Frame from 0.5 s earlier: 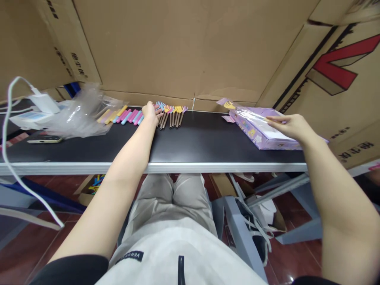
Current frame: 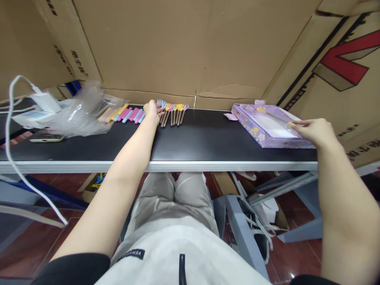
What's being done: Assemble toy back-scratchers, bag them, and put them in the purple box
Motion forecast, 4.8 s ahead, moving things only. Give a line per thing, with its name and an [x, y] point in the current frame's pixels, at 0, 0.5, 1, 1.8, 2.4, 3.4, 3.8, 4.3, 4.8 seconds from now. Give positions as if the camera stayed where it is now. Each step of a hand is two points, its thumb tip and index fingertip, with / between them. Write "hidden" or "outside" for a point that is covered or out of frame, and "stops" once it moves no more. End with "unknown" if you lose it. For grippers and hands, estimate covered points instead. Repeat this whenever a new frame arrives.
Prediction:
clear plastic bag with purple header: [274, 117] [265, 122] stops
yellow back-scratcher: [279, 120] [273, 125] [272, 124] [277, 128] stops
left hand: [157, 100]/[155, 102] [156, 101]/[157, 102] [158, 101]/[158, 101] [166, 105]/[166, 104] [160, 104]/[164, 102] [165, 118]/[167, 118] [166, 120]/[165, 112] [172, 116]/[175, 115] [178, 119]/[180, 116]
right hand: [289, 124]/[293, 124] [279, 130]/[281, 129] [276, 128]/[275, 129] [239, 106]/[231, 104] [201, 116]/[195, 115] [191, 120]/[185, 118] [191, 121]/[184, 118] [184, 117]/[180, 107] [187, 117]/[184, 109]

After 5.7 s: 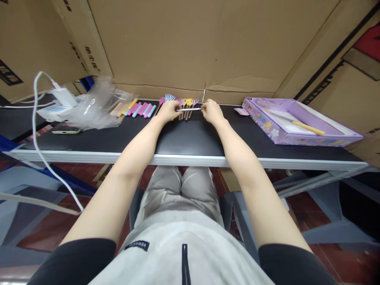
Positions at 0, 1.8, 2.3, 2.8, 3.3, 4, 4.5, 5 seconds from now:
clear plastic bag with purple header: [282, 117] [282, 115] [288, 90] [194, 108] [188, 105] [191, 107] [194, 107] [183, 98]
yellow back-scratcher: [294, 123] [292, 120] [297, 95] [200, 110] [194, 108] [201, 109] [205, 110] [195, 100]
left hand: [179, 113]/[180, 113] [176, 108]/[174, 108] [178, 112]/[177, 112] [171, 86]/[173, 98] [181, 88]/[176, 95] [181, 92]/[176, 94] [184, 97]/[182, 96] [171, 88]/[168, 91]
right hand: [202, 109]/[198, 110] [288, 125]/[289, 129] [298, 107]/[302, 104] [219, 117]/[216, 115] [212, 118]/[209, 115] [224, 104]/[223, 117] [225, 101]/[222, 114] [223, 103]/[227, 114]

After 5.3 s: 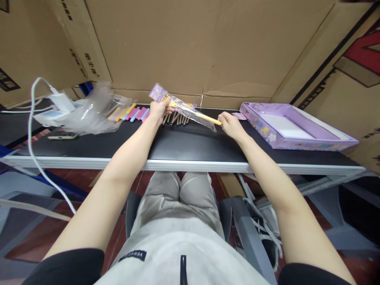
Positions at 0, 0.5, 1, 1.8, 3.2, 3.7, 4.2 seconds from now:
clear plastic bag with purple header: [183, 108] [181, 106] [179, 107] [181, 110] hidden [278, 123] [278, 123]
yellow back-scratcher: [195, 112] [192, 110] [187, 111] [189, 114] hidden [282, 131] [282, 131]
metal rod with yellow claw: [187, 114] [187, 114] [187, 114] [187, 114] [187, 114] [187, 114] [181, 108]
left hand: [173, 95]/[170, 97] [170, 92]/[166, 95] [168, 92]/[164, 94] [167, 96]/[167, 98] [173, 114]/[173, 114] [178, 120]/[173, 117] [176, 114]/[176, 115]
right hand: [215, 112]/[220, 122] [213, 115]/[219, 125] [206, 119]/[212, 129] [207, 116]/[209, 113] unknown

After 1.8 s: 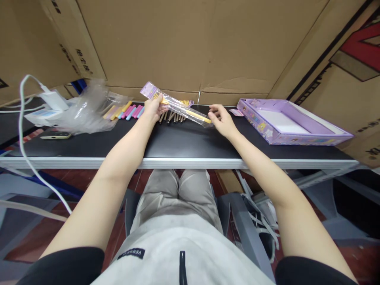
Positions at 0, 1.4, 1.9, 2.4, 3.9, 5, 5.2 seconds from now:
clear plastic bag with purple header: [177, 107] hidden [274, 119] stops
yellow back-scratcher: [185, 111] hidden [278, 127] stops
metal rod with yellow claw: hidden [182, 110] [182, 110] [178, 105] [202, 111] stops
left hand: [163, 93]/[163, 95] [169, 111]/[170, 111] [175, 118]/[169, 115] [172, 111]/[172, 113] [146, 107]/[135, 103] [147, 106]/[127, 107] [146, 99]/[120, 105]

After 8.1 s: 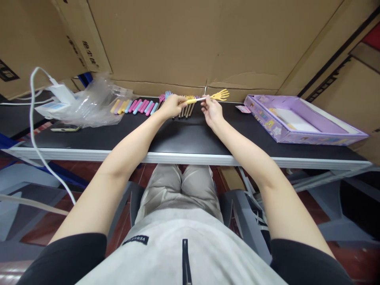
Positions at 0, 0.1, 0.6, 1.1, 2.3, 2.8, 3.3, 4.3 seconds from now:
metal rod with yellow claw: [206, 98] [205, 98] [204, 98] [198, 102] [208, 93] [214, 96] [201, 95] [212, 92]
yellow handle grip: [187, 102] [187, 102] [187, 102] [186, 104] [162, 97] [153, 98] [181, 99] [158, 94]
left hand: [186, 105]/[187, 107] [186, 105]/[187, 107] [186, 105]/[188, 107] [187, 108]/[189, 107] [166, 98]/[166, 99] [157, 100]/[157, 100] [180, 103]/[179, 106] [162, 95]/[162, 97]
right hand: [202, 88]/[200, 93] [200, 90]/[199, 95] [196, 87]/[197, 93] [189, 96]/[193, 104] [227, 86]/[230, 93] [249, 92]/[249, 96] [203, 86]/[211, 95] [243, 87]/[243, 92]

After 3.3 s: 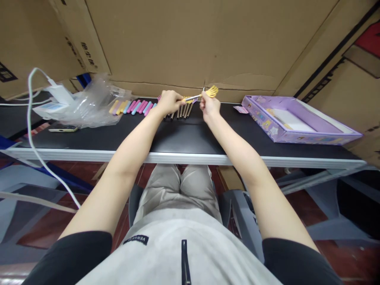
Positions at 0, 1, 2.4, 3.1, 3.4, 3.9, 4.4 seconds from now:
metal rod with yellow claw: [199, 96] [210, 93] [204, 92] [197, 96] [190, 98] [189, 105] [194, 107]
yellow handle grip: [180, 100] [157, 96] [149, 98] [175, 108] [177, 113] [184, 116] [196, 121]
left hand: [179, 104]/[178, 107] [160, 97]/[161, 98] [150, 100]/[152, 99] [189, 106]/[186, 108] [191, 105]/[188, 106] [190, 109]/[192, 109] [195, 121]/[204, 114]
right hand: [202, 87]/[209, 96] [240, 88]/[241, 93] [234, 85]/[234, 89] [195, 89]/[200, 94] [194, 101]/[192, 103] [189, 108]/[189, 108] [194, 111]/[193, 108]

